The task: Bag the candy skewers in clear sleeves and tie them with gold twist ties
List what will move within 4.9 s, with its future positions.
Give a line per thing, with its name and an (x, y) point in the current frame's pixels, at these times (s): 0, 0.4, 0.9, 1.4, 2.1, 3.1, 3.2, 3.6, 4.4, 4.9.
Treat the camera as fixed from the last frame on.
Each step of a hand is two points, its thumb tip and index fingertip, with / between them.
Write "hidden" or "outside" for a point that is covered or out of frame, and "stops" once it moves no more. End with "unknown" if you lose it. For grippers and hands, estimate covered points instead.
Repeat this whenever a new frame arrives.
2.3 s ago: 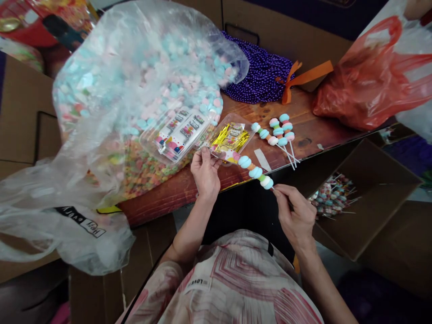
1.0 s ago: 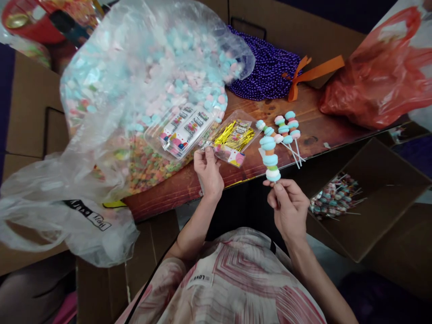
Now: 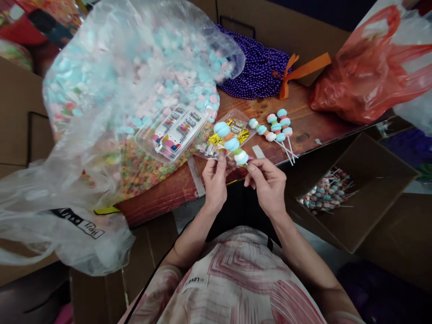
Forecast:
pastel candy skewer: (232, 144) (252, 140) (257, 165) (242, 171) (238, 163) (235, 162) (236, 161) (230, 162) (230, 154) (231, 160)
clear printed sleeve: (219, 154) (224, 152) (224, 148) (219, 151) (225, 148) (221, 145) (221, 144) (220, 147) (223, 146) (222, 150)
left hand: (227, 154)/(227, 157) (218, 145)/(221, 153) (214, 141)/(219, 149) (214, 145)/(220, 150) (233, 147)/(235, 154) (226, 133)/(229, 141) (229, 137)/(230, 144) (225, 138)/(228, 148) (232, 144)/(239, 152) (226, 142)/(229, 151)
right hand: (247, 163)/(245, 171) (260, 164)/(257, 170) (275, 184)/(270, 186) (261, 186)/(260, 190) (251, 182)/(250, 190) (249, 180)/(248, 186) (250, 180)/(247, 186) (244, 181)/(241, 187) (241, 172)/(239, 177) (244, 174)/(244, 182)

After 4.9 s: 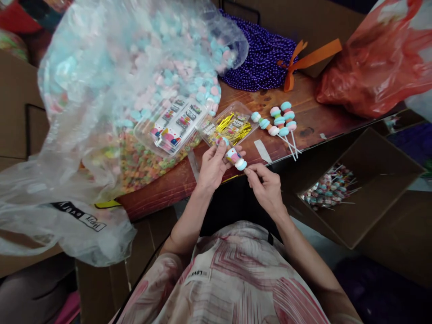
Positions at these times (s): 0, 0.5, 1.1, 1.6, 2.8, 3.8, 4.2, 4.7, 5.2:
pastel candy skewer: (232, 155) (230, 154) (229, 153) (227, 146) (230, 143) (233, 143) (225, 145) (219, 145) (228, 143)
clear printed sleeve: (223, 144) (221, 145) (222, 144) (224, 143) (227, 140) (230, 138) (223, 143) (219, 144) (227, 141)
left hand: (227, 136)/(230, 145) (227, 136)/(231, 148) (228, 141)/(231, 147) (237, 148)/(238, 152) (232, 147)/(230, 152) (232, 143)/(230, 153) (231, 157)/(228, 165) (226, 158)/(222, 168) (229, 160)/(226, 160)
right hand: (246, 170)/(245, 178) (244, 169)/(241, 173) (241, 169)/(236, 166) (237, 159)/(239, 171) (244, 172)/(242, 177) (245, 175)/(242, 179) (245, 172)/(242, 178) (240, 172)/(237, 179) (240, 168)/(238, 176)

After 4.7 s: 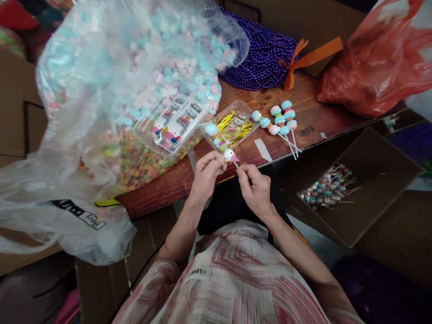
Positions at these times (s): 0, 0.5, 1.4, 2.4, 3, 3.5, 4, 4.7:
pastel candy skewer: (221, 143) (229, 142) (225, 141) (208, 141) (184, 144) (192, 135) (197, 127) (206, 114)
clear printed sleeve: (220, 142) (228, 140) (225, 141) (208, 141) (183, 142) (192, 133) (197, 125) (205, 112)
gold twist tie: hidden hidden hidden hidden hidden hidden (224, 108) (205, 138)
left hand: (227, 157)/(223, 166) (230, 159)/(228, 159) (234, 167)/(234, 172) (228, 155)/(234, 159) (190, 157)/(198, 153) (191, 150)/(196, 156) (201, 144)/(196, 148) (209, 132)/(206, 141)
right hand: (241, 170)/(238, 177) (241, 167)/(239, 174) (240, 166)/(238, 173) (231, 171)/(230, 179) (219, 143)/(218, 149) (222, 124)/(219, 124) (226, 96)/(231, 96) (215, 136)/(221, 137)

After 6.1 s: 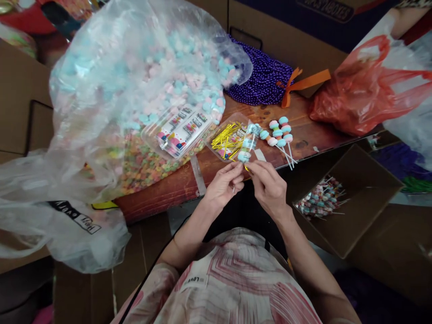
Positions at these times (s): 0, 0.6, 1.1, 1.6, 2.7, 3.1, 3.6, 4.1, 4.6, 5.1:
pastel candy skewer: (248, 144) (260, 192) (305, 173) hidden hidden hidden hidden hidden hidden hidden
clear printed sleeve: (249, 142) (260, 192) (305, 173) hidden hidden hidden hidden hidden hidden hidden
gold twist tie: (246, 167) (272, 172) hidden hidden hidden hidden hidden hidden hidden hidden
clear printed sleeve: (235, 138) (235, 138) (235, 138) (235, 138) (228, 115) (223, 118) (241, 156) (243, 160) (233, 145) (229, 140)
pastel candy skewer: (265, 135) (265, 135) (265, 135) (265, 135) (265, 135) (265, 135) (265, 135) (265, 135) (264, 134) (265, 152)
left hand: (250, 164)/(240, 167) (256, 162)/(263, 180) (304, 191)/(295, 195) (224, 183)/(227, 182) (225, 126)/(219, 114) (234, 124)/(232, 127) (244, 145)/(240, 151) (239, 148)/(236, 155) (221, 134)/(222, 142) (218, 131)/(219, 137)
right hand: (253, 172)/(243, 171) (275, 173)/(272, 178) (292, 199)/(287, 207) (267, 150)/(266, 151) (235, 106)/(234, 112) (235, 122)/(240, 111) (255, 158)/(254, 169) (261, 158)/(261, 177) (277, 148)/(275, 151) (281, 169)/(278, 174)

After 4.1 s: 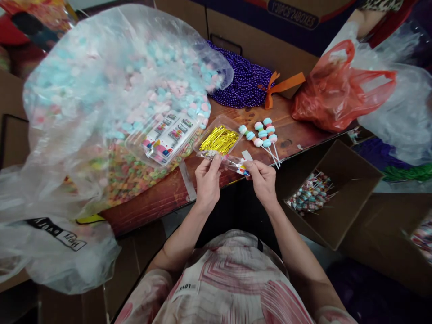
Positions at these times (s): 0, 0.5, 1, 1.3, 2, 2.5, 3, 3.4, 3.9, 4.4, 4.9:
clear printed sleeve: (228, 162) (218, 148) (214, 143) (214, 148) (215, 149) (217, 150) (218, 150) (215, 148) (209, 154) (161, 170) (166, 168)
pastel candy skewer: (250, 136) (250, 135) (250, 152) (245, 159) (233, 161) (228, 161) (226, 159) (217, 150) (206, 150) (162, 172) (167, 167)
left hand: (223, 151)/(221, 158) (206, 138)/(208, 145) (203, 135)/(205, 141) (203, 136)/(204, 143) (218, 144)/(215, 147) (227, 147)/(223, 149) (233, 154)/(232, 158) (227, 151)/(229, 156) (224, 167)/(228, 169) (178, 187)/(183, 183) (177, 180)/(178, 183)
right hand: (246, 160)/(248, 177) (263, 148)/(262, 151) (266, 168)/(264, 173) (264, 171)/(261, 175) (252, 174)/(247, 177) (245, 176)/(243, 181) (239, 173)/(240, 181) (234, 180)/(235, 189) (220, 179)/(223, 186) (203, 189)/(202, 196) (205, 174)/(204, 176)

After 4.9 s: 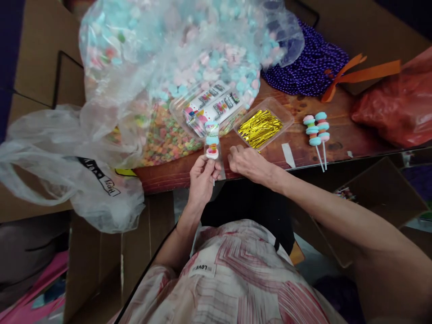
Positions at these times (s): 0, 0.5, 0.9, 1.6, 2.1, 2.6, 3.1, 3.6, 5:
clear printed sleeve: (212, 142) (214, 137) (214, 137) (215, 139) (211, 139) (223, 150) (224, 149) (243, 137) (292, 149)
pastel candy skewer: (212, 142) (214, 138) (214, 138) (215, 139) (211, 139) (223, 150) (224, 149) (243, 137) (292, 149)
gold twist tie: hidden hidden hidden hidden (224, 169) (230, 163) (229, 166) (238, 160) hidden
left hand: (218, 158)/(214, 161) (217, 151)/(216, 157) (216, 152)/(216, 158) (216, 154)/(216, 159) (208, 154)/(211, 158) (220, 162)/(219, 163) (221, 160)/(220, 162) (239, 154)/(231, 155) (284, 163)/(273, 165)
right hand: (238, 159)/(235, 162) (243, 162)/(238, 165) (235, 159)/(230, 162) (245, 160)/(238, 162) (231, 168)/(226, 163) (236, 165)/(235, 161) (237, 161)/(237, 163) (248, 162)/(257, 166) (275, 164)/(273, 165)

